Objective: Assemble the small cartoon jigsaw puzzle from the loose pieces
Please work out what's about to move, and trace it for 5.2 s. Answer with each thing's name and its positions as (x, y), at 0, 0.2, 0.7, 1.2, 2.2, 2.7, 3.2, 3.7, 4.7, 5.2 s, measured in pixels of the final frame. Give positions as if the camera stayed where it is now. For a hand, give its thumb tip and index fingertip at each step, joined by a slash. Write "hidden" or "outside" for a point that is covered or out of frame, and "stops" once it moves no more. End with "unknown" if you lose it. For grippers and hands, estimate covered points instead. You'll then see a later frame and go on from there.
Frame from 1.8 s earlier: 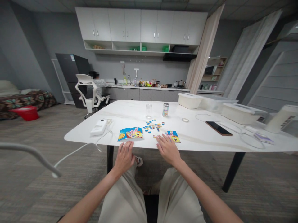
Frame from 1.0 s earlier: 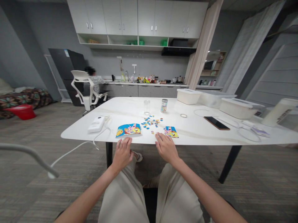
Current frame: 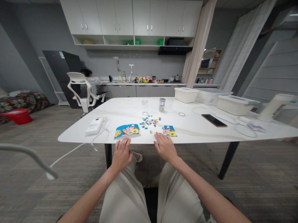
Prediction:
left hand: (129, 150)/(132, 139) (130, 150)/(131, 139) (130, 149)/(132, 139) (130, 150)/(132, 138) (134, 150)/(133, 139) (133, 150)/(133, 137) (135, 129)/(133, 130) (142, 125)/(141, 124) (141, 125)/(141, 124) (138, 125)/(137, 126)
right hand: (155, 142)/(154, 135) (155, 141)/(154, 135) (153, 135)/(152, 130) (155, 125)/(155, 121) (144, 121)/(146, 117) (142, 122)/(145, 118) (144, 122)/(143, 118) (152, 112)/(149, 114) (148, 118)/(145, 119) (147, 123)/(145, 123)

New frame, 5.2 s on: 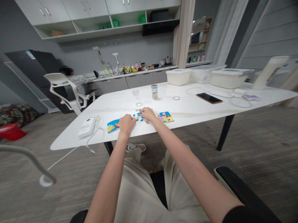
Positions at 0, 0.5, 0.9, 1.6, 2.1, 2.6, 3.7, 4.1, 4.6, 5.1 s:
left hand: (132, 117)/(131, 118) (137, 118)/(138, 117) (137, 118)/(139, 119) (138, 119)/(140, 118) (139, 118)/(141, 112) (138, 118)/(140, 115) (137, 118)/(140, 114) (138, 118)/(140, 115) (138, 119)/(141, 114) (138, 119)/(142, 116)
right hand: (142, 114)/(139, 115) (142, 114)/(138, 115) (142, 114)/(138, 115) (141, 113)/(138, 112) (140, 110)/(139, 106) (140, 110)/(139, 106) (141, 109)/(138, 107) (140, 109)/(138, 107) (140, 110)/(138, 108) (139, 110)/(138, 110)

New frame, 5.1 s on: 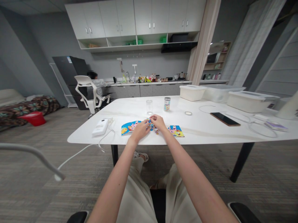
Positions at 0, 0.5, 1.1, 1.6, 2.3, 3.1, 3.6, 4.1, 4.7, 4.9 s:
left hand: (148, 127)/(152, 126) (148, 127)/(152, 124) (148, 126)/(150, 122) (147, 126)/(148, 124) (147, 126)/(148, 122) (147, 126)/(148, 123) (147, 126)/(148, 123) (140, 125)/(139, 127) (145, 126)/(148, 126) (145, 126)/(148, 127)
right hand: (151, 119)/(149, 119) (151, 120)/(149, 119) (151, 121)/(149, 118) (150, 123)/(147, 120) (150, 123)/(147, 121) (150, 123)/(147, 121) (149, 123)/(147, 121) (154, 117)/(154, 117) (154, 114)/(154, 115) (155, 115)/(155, 114)

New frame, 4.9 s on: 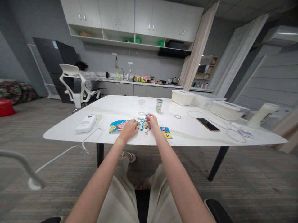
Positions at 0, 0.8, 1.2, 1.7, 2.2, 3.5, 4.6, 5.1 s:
right hand: (147, 116)/(147, 115) (153, 120)/(151, 118) (151, 121)/(149, 119) (153, 120)/(151, 118) (152, 121)/(151, 117) (151, 123)/(149, 122) stops

